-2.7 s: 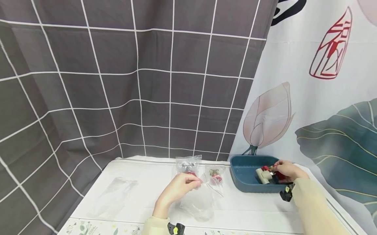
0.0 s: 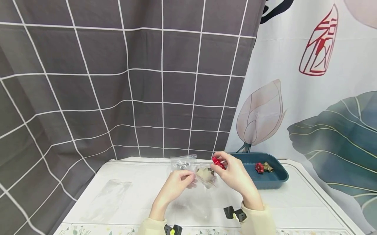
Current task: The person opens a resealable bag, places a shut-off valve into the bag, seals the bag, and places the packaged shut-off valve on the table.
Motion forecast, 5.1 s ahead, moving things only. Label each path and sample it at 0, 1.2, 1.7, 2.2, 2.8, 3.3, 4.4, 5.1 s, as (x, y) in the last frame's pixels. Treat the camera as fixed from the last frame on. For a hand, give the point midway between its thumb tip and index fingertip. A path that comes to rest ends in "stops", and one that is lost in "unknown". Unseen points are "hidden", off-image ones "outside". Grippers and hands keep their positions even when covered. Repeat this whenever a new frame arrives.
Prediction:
clear resealable plastic bag: (196, 197) (196, 197) (195, 196) (194, 191) (193, 186) (196, 183) (194, 182) (201, 180)
cream shut-off valve with red handwheel: (210, 171) (202, 182) (201, 181) (196, 178) (197, 180) (199, 178) (195, 180) (203, 181)
left hand: (198, 177) (202, 178) (203, 175) (198, 170) (198, 167) (197, 165) (193, 164) (194, 170)
right hand: (214, 163) (200, 174) (199, 173) (200, 166) (199, 166) (204, 163) (205, 178) (212, 175)

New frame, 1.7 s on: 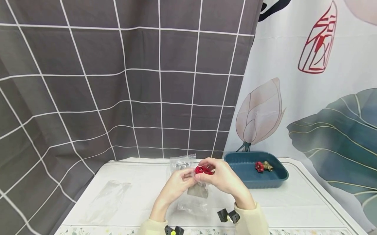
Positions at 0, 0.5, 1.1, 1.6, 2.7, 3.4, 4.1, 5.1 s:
clear resealable plastic bag: (195, 196) (194, 191) (193, 187) (195, 183) (194, 182) (201, 180) (201, 186) (196, 193)
cream shut-off valve with red handwheel: (200, 181) (195, 178) (196, 180) (198, 178) (194, 180) (203, 181) (201, 190) (196, 196)
left hand: (202, 175) (197, 171) (197, 167) (196, 165) (193, 164) (194, 170) (197, 176) (190, 180)
right hand: (199, 173) (199, 167) (198, 166) (203, 163) (204, 178) (211, 175) (218, 176) (211, 183)

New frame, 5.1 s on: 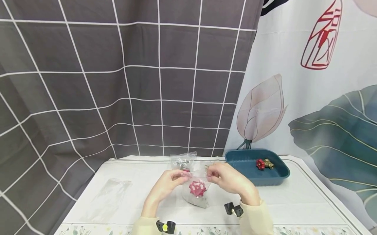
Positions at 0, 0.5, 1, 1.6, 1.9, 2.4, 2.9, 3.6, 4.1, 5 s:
right hand: (212, 181) (217, 178) (204, 176) (195, 178) (192, 178) (192, 179) (194, 181) (197, 183) (200, 183) (202, 185)

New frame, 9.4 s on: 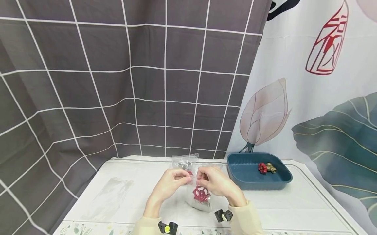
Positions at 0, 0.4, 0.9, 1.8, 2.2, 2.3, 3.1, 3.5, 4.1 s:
right hand: (200, 183) (204, 187) (205, 184) (209, 185) (205, 185) (205, 186) (206, 185) (210, 188) (211, 187)

